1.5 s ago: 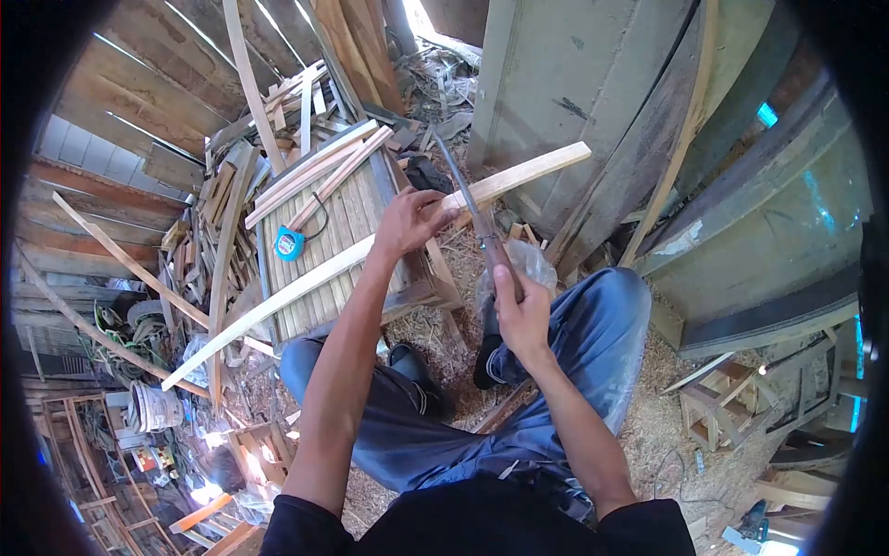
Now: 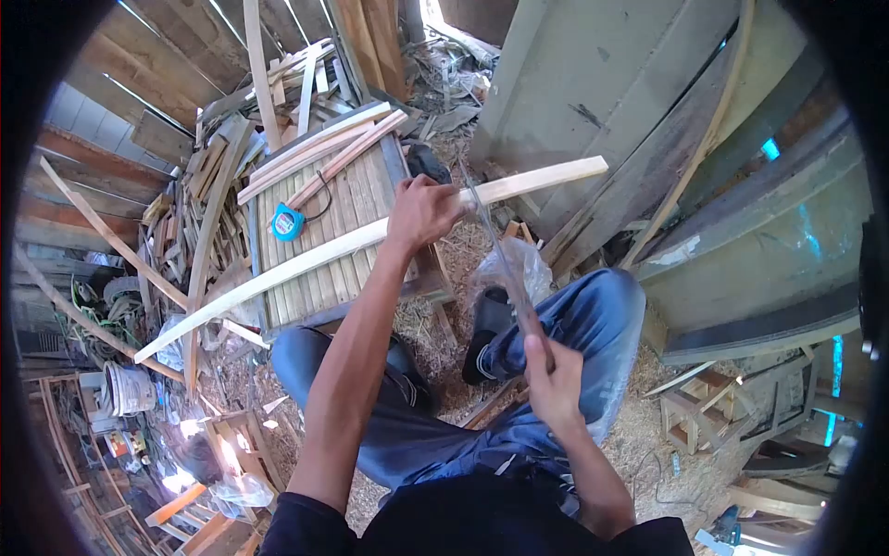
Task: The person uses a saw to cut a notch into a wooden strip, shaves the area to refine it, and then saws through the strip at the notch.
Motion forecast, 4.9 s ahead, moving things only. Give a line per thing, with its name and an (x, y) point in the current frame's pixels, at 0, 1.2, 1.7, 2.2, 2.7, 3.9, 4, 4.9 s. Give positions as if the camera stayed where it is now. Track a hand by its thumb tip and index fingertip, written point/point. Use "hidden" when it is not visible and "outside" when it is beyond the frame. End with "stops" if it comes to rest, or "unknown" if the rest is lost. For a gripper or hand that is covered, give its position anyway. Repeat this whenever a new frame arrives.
hand saw with wooden handle: (510, 278) (510, 268) (478, 184) (545, 192) (503, 240) (504, 268) (488, 235) (503, 268)
left hand: (463, 206)/(449, 191) (465, 210)/(452, 194) (464, 211)/(454, 193) (474, 217)/(460, 198) (465, 224)/(463, 205) (469, 224)/(458, 206) (467, 223)/(456, 205) (459, 220)/(455, 205)
right hand: (529, 335)/(525, 355) (525, 322)/(519, 319) (492, 242)/(487, 266) (565, 250)/(551, 275) (523, 295)/(518, 323) (521, 323)/(518, 346) (504, 284)/(508, 311) (521, 325)/(516, 340)

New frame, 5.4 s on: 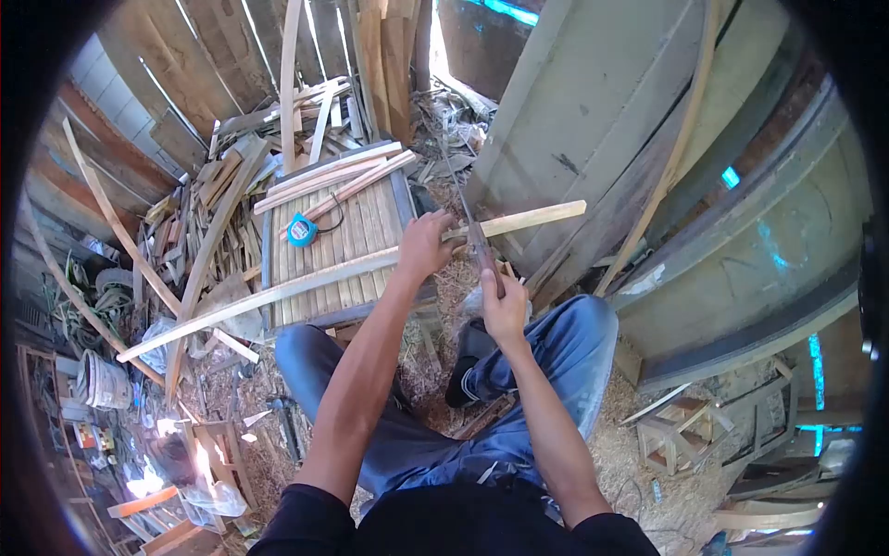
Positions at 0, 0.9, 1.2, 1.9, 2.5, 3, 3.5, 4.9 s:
long pale wooden strip: (354, 265) (356, 267) (353, 270) (356, 268) (362, 271) (382, 262) (380, 264) (373, 265)
hand saw with wooden handle: (475, 232) (478, 234) (481, 234) (482, 244) (508, 246) (488, 270) (490, 282) (495, 299)
right hand: (488, 267)/(487, 296) (495, 266)/(496, 293) (497, 273)/(498, 300) (499, 282)/(496, 315) (530, 292)/(521, 328) (499, 322)/(500, 337) (501, 337)/(506, 353) (505, 346)/(505, 367)

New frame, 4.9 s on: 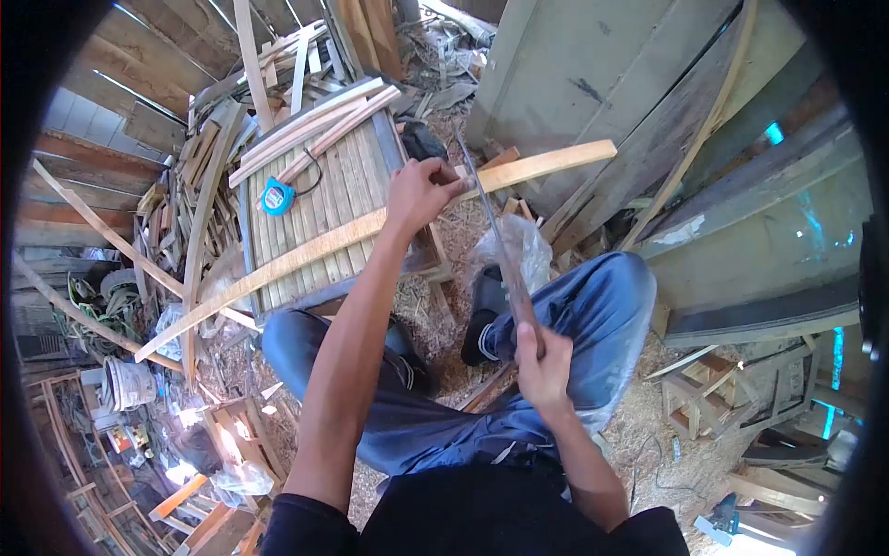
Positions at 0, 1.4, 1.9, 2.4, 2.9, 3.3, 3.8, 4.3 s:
hand saw with wooden handle: (507, 264) (513, 276) (513, 276) (513, 274) (500, 236) (496, 236) (486, 210) (502, 249)
left hand: (467, 185)/(450, 183) (465, 184)/(449, 182) (474, 201)/(456, 181) (469, 203)/(454, 185) (472, 202)/(455, 184) (469, 203)/(455, 184) stops
right hand: (521, 324)/(521, 346) (531, 341)/(528, 350) (526, 332)/(525, 344) (529, 336)/(526, 353) (514, 282)/(518, 302) (509, 287)/(509, 296) (493, 264)/(497, 272) (514, 301)/(514, 318)

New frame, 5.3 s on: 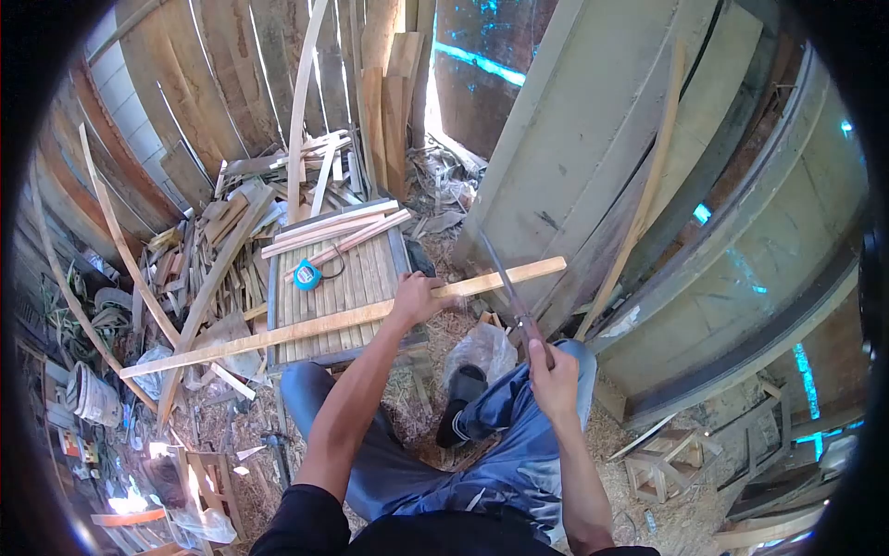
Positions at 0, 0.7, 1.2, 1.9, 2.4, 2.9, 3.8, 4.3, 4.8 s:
long pale wooden strip: (353, 317) (360, 319) (365, 316) (363, 318) (362, 318) (365, 324) (360, 311) (366, 309) (370, 309)
hand saw with wooden handle: (515, 302) (512, 328) (486, 315) (481, 322) (477, 320) (482, 334) (486, 300) (476, 329) (480, 336)
left hand: (457, 301)/(441, 288) (456, 305)/(449, 292) (463, 298)/(449, 292) (463, 293)/(447, 293) (463, 303)/(451, 294) (456, 322)/(455, 299) (460, 293)/(450, 287) stops
right hand: (534, 342)/(535, 366) (532, 370)/(532, 391) (502, 355)/(497, 376) (489, 354)/(490, 372) (481, 352)/(480, 367) (490, 366)/(486, 383) (501, 340)/(493, 367) (484, 370)/(484, 382) (487, 383)/(488, 399)

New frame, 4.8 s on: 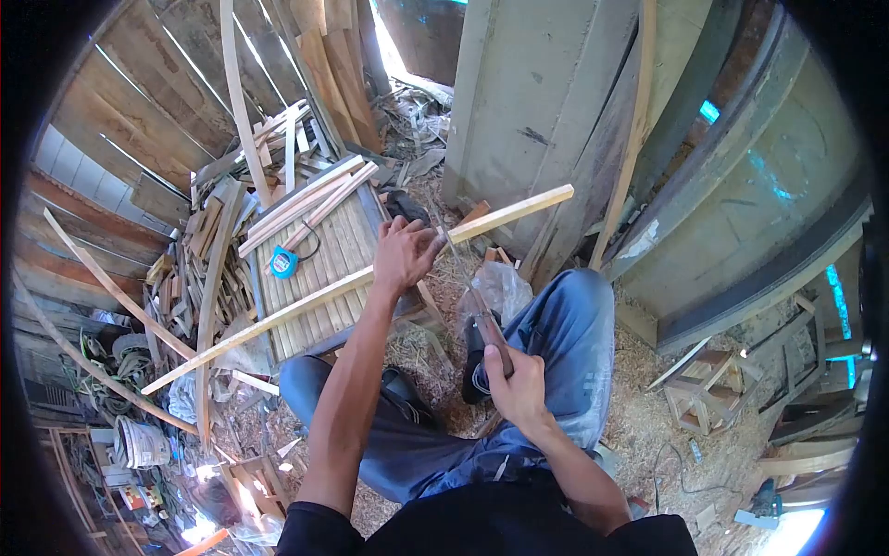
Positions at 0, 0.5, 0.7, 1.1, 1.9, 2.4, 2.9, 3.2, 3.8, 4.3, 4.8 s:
hand saw with wooden handle: (471, 291) (459, 275) (476, 300) (479, 300) (473, 298) (469, 282) (467, 263) (481, 246) (460, 258) (464, 263) (465, 249)
left hand: (443, 240)/(432, 241) (443, 242)/(430, 246) (444, 243)/(433, 245) (444, 243)/(432, 245) (435, 254)/(429, 242) (435, 241)/(426, 233) (435, 238)/(424, 230) (441, 239)/(425, 224) (438, 245)/(419, 233) (443, 244)/(424, 233) (448, 252)/(432, 240)
right hand: (488, 347)/(494, 363) (471, 325)/(478, 334) (490, 344)/(490, 353) (491, 341)/(495, 361) (494, 350)/(493, 374) (492, 325)/(497, 353) (493, 305)/(496, 336) (501, 293)/(502, 321) (477, 295)/(484, 312) (480, 300)/(484, 317) (495, 295)/(496, 316)

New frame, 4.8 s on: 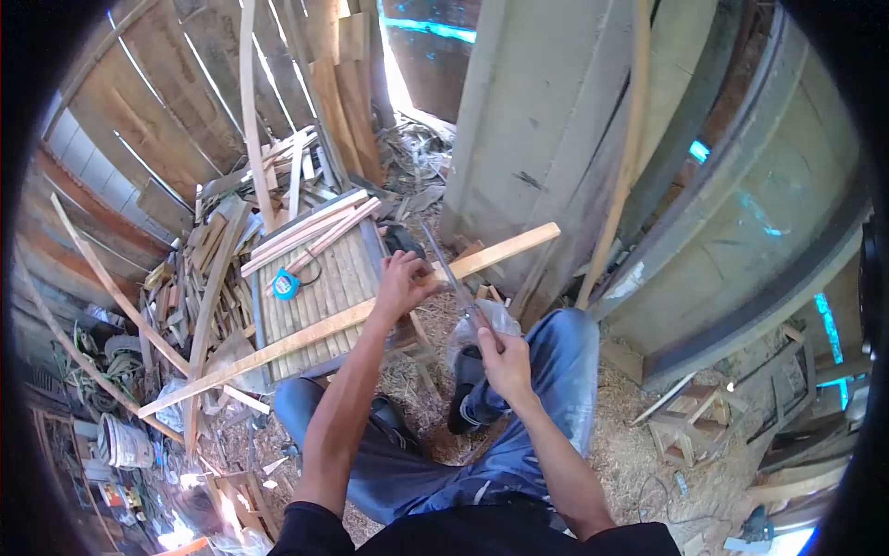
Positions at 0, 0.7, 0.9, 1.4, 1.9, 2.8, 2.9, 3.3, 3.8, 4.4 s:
long pale wooden strip: (350, 317) (367, 306) (369, 306) (365, 300) stops
hand saw with wooden handle: (457, 288) (480, 274) (485, 284) (501, 288) (495, 290) (484, 284) (498, 305) (495, 309) (496, 309) (470, 264)
left hand: (441, 289)/(427, 277) (460, 271)/(443, 260) stops
right hand: (483, 332)/(483, 351) (500, 310)/(501, 326) (504, 330)/(506, 341) (519, 348)/(524, 357) (519, 343)/(518, 358) (506, 326)/(510, 352) (521, 351)/(522, 376) (524, 357)/(526, 383) (520, 359)/(521, 378) (489, 292)/(500, 324)

